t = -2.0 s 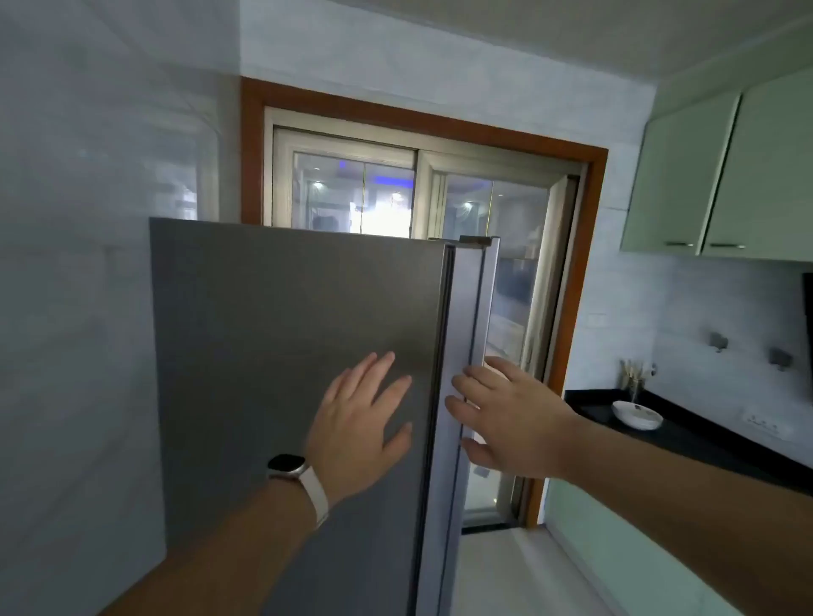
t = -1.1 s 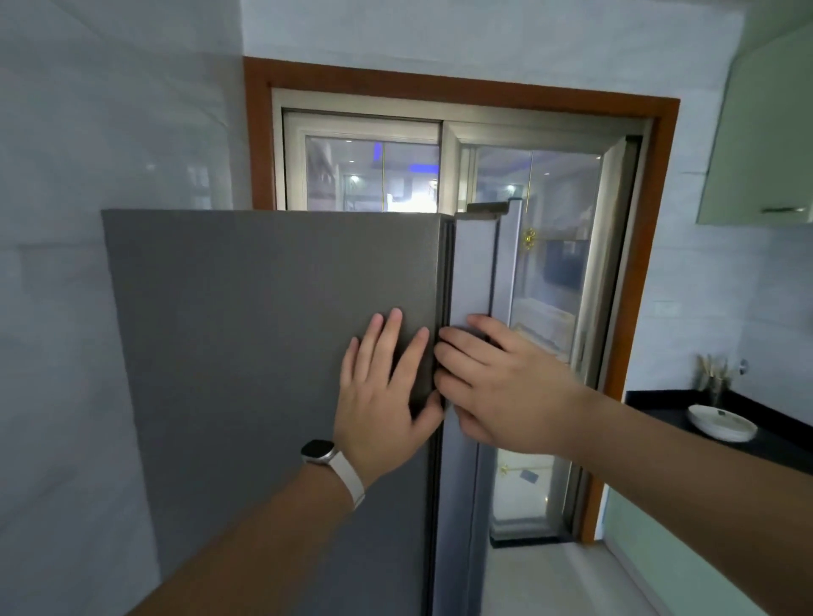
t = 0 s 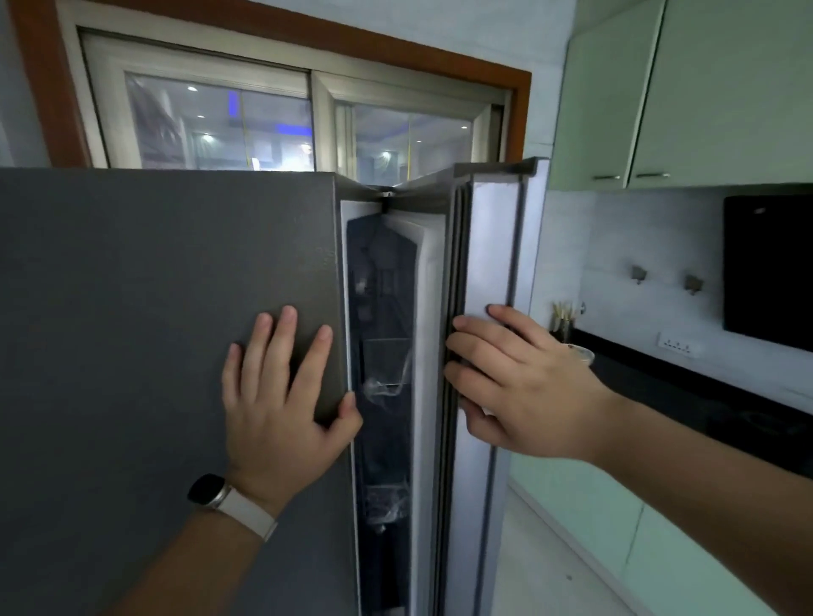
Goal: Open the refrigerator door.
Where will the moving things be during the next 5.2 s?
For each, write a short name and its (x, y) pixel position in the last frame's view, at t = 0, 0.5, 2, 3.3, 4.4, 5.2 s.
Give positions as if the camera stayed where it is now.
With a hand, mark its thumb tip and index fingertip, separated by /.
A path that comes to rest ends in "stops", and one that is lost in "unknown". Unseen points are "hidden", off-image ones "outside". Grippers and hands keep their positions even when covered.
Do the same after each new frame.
gray refrigerator door: (447, 400) (465, 429) (539, 347) (472, 305) (463, 328) (463, 328)
left hand: (342, 385)/(319, 323) (347, 392)/(340, 337) (611, 329)/(600, 297) (567, 291)/(574, 270) (550, 308)/(549, 284) (458, 414)/(435, 394)
right hand: (470, 387)/(453, 364) (527, 401)/(511, 367) (636, 368)/(632, 344) (584, 321)/(581, 303) (574, 313)/(558, 306) (482, 383)/(462, 378)

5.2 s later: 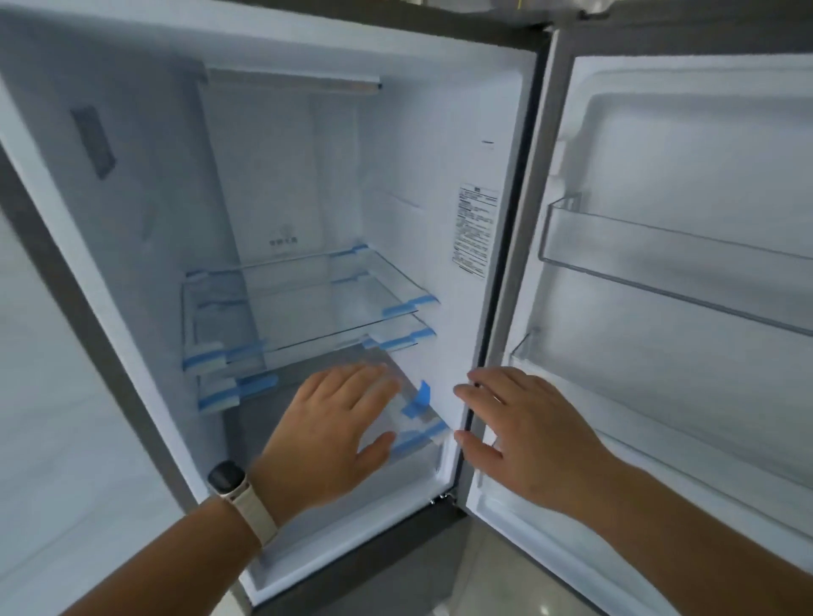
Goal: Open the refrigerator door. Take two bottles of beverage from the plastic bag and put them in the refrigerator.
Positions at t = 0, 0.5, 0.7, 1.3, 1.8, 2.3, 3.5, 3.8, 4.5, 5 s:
left hand: (388, 435)/(389, 386) (153, 505)/(163, 457) (80, 529)/(80, 476) outside unknown
right hand: (463, 431)/(467, 402) (203, 477)/(214, 436) (127, 502)/(136, 460) outside outside unknown

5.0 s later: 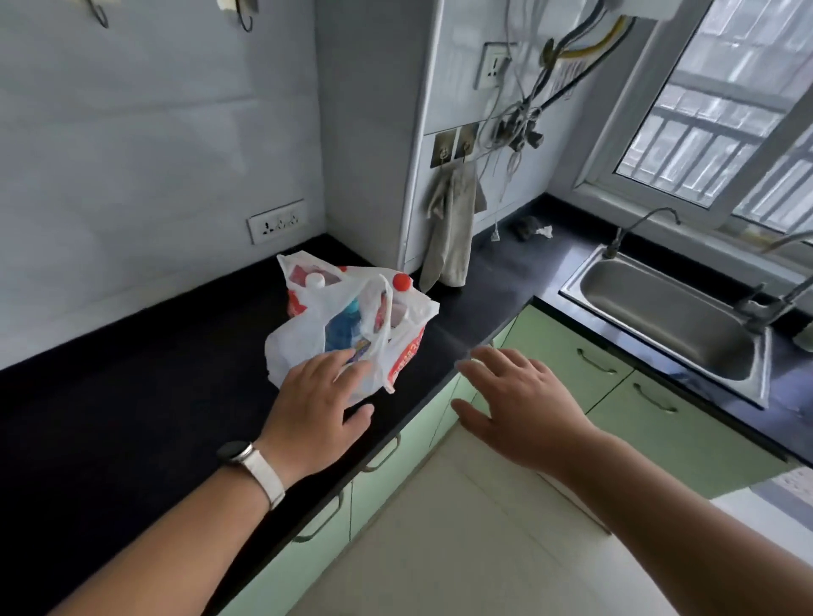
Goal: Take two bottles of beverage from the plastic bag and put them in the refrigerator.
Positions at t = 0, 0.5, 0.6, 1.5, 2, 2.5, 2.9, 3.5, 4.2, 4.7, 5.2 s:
white plastic bag with red print: (349, 333) (349, 333) (349, 333) (361, 326) (353, 336) (359, 338) (365, 322) (360, 350) (352, 369) (353, 344) (355, 339)
left hand: (368, 409)/(361, 374) (335, 384)/(327, 352) (341, 367)/(331, 331) (337, 292)/(342, 305) (276, 357)/(271, 319) (250, 379)/(264, 368) (235, 299)/(252, 296) (247, 345)/(256, 332) (264, 385)/(259, 369) (284, 348)/(279, 334) (362, 335)/(332, 311)
right hand: (452, 399)/(451, 358) (379, 344)/(387, 304) (378, 326)/(391, 286) (378, 327)/(360, 318) (390, 353)/(371, 328) (424, 342)/(401, 342) (411, 225)/(396, 221) (422, 297)/(419, 276) (414, 334)/(409, 315) (423, 306)/(419, 294) (399, 317)/(398, 290)

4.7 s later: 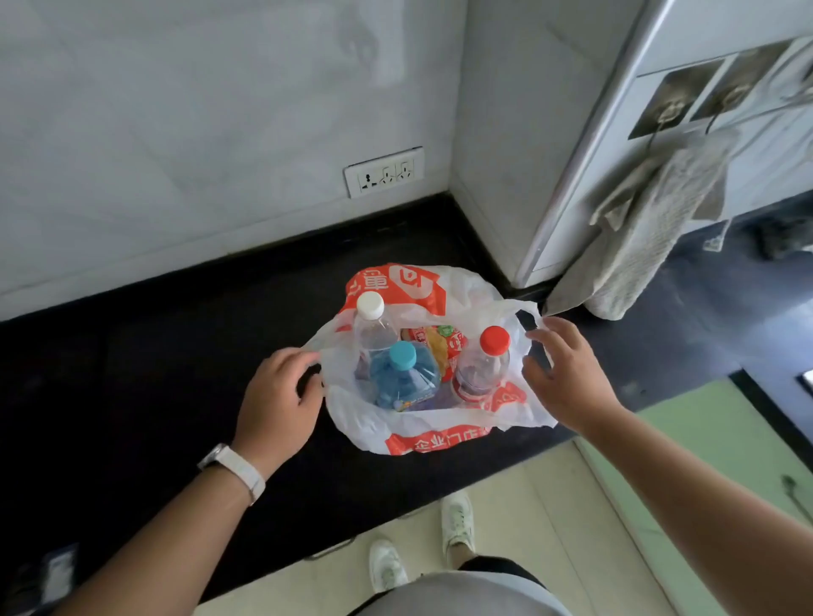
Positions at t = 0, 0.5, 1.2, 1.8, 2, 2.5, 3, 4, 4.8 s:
blue beverage bottle: (404, 376) (404, 376) (406, 378) (414, 380) (388, 379) (152, 533) outside hidden hidden
clear water bottle with red cap: (480, 372) (480, 372) (480, 367) (480, 359) (476, 338) (324, 367) outside hidden hidden
left hand: (315, 378)/(317, 356) (410, 400)/(384, 351) (433, 406)/(393, 357) (448, 399)/(399, 362) (417, 393)/(366, 357) (165, 557)/(109, 494) outside unknown
right hand: (528, 364)/(529, 340) (476, 385)/(494, 337) (458, 401)/(466, 357) (460, 395)/(462, 353) (454, 381)/(456, 340) (300, 459)/(302, 407) outside outside unknown

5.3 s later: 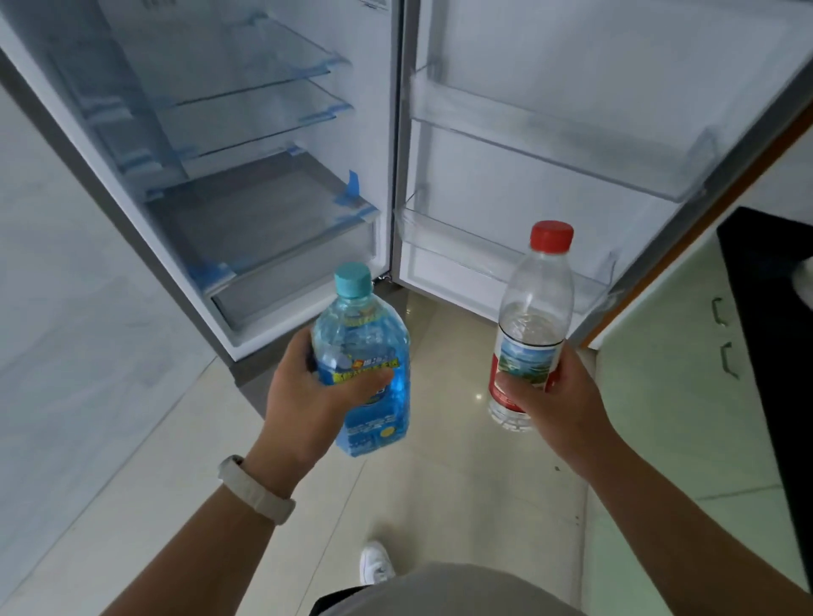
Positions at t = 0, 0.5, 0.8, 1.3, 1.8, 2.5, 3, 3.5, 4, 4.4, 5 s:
blue beverage bottle: (362, 368) (263, 273) (252, 169) outside outside outside outside outside outside outside outside
clear water bottle with red cap: (531, 330) (415, 233) (368, 140) outside outside outside outside outside outside outside outside
left hand: (391, 381)/(351, 333) (300, 307)/(270, 282) (273, 221)/(238, 207) (269, 56)/(229, 44) outside outside (173, 39)/outside (172, 17)/outside (153, 12)/outside (139, 9)/outside (145, 14)/(90, 1)
right hand: (501, 386)/(512, 348) (408, 300)/(418, 273) (364, 214)/(370, 191) (319, 84)/(321, 58) (233, 9)/outside (190, 34)/(196, 6) (209, 62)/(207, 28) (176, 49)/(196, 35) (159, 32)/(184, 17) (149, 25)/(177, 14) (145, 21)/(175, 9)

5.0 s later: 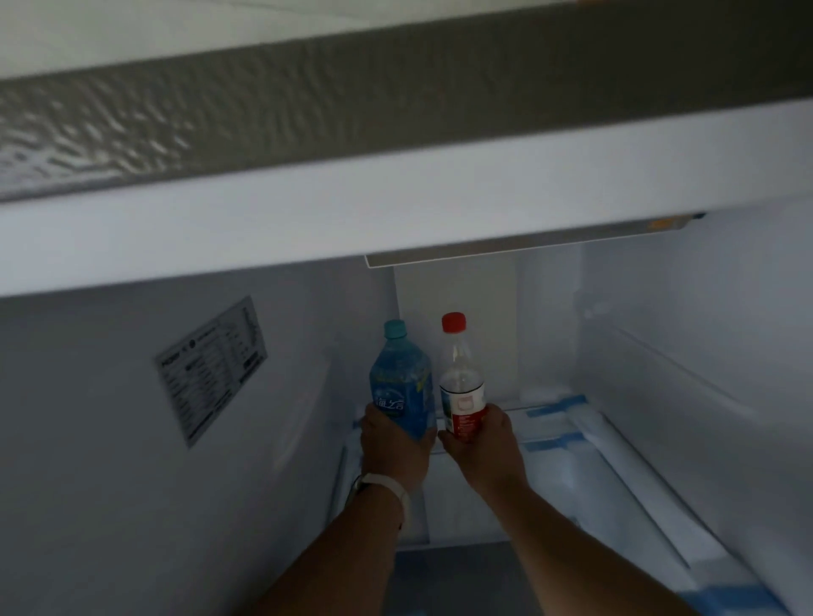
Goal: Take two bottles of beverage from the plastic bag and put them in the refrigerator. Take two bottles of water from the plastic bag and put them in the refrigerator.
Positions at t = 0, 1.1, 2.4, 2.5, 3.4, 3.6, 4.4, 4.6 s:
blue beverage bottle: (401, 385) (413, 452) hidden hidden hidden hidden hidden hidden
clear water bottle with red cap: (461, 381) (480, 431) hidden hidden hidden hidden hidden hidden
left hand: (440, 431)/(395, 410) outside unknown
right hand: (438, 435)/(475, 412) outside unknown

